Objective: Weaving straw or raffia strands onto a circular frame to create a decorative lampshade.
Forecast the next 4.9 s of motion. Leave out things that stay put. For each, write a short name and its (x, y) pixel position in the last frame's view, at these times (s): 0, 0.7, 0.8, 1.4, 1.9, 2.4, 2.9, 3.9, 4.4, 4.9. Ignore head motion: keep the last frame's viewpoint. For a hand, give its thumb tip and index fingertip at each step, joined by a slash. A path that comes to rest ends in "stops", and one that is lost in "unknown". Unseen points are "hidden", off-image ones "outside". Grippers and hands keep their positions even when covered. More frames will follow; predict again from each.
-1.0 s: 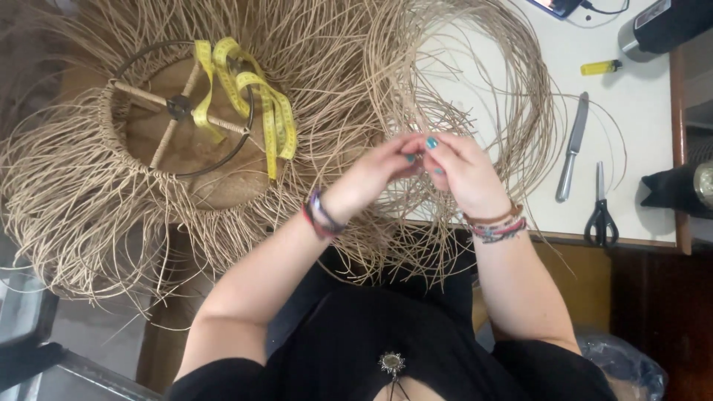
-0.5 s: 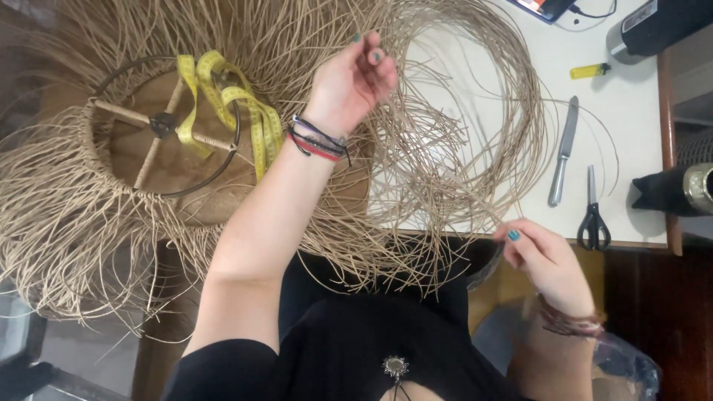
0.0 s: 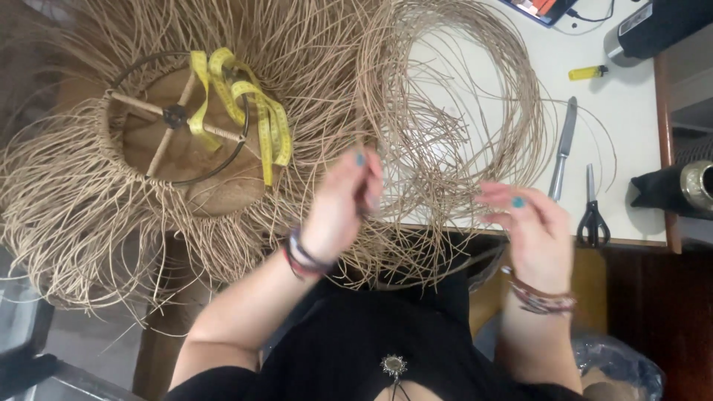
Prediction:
long tan straw strand: (451, 189) (429, 258) (423, 262) (434, 279) (389, 253) (384, 253) (330, 224) (335, 239) (275, 262) (151, 176)
left hand: (356, 153)/(381, 174) (421, 266)/(432, 271) (421, 262)/(422, 249) (389, 247)/(403, 201) (330, 185)/(357, 177) (333, 186)/(362, 184) (213, 168)/(227, 162) (280, 255)/(280, 262) (219, 291)/(221, 300) (204, 199)/(192, 156)
right hand: (514, 194)/(494, 196) (416, 195)/(396, 206) (423, 200)/(403, 210) (437, 209)/(419, 215) (400, 244)/(384, 245) (397, 253)/(384, 252) (430, 241)/(421, 238) (412, 232)/(411, 236) (351, 235)/(344, 232) (215, 158)/(203, 152)

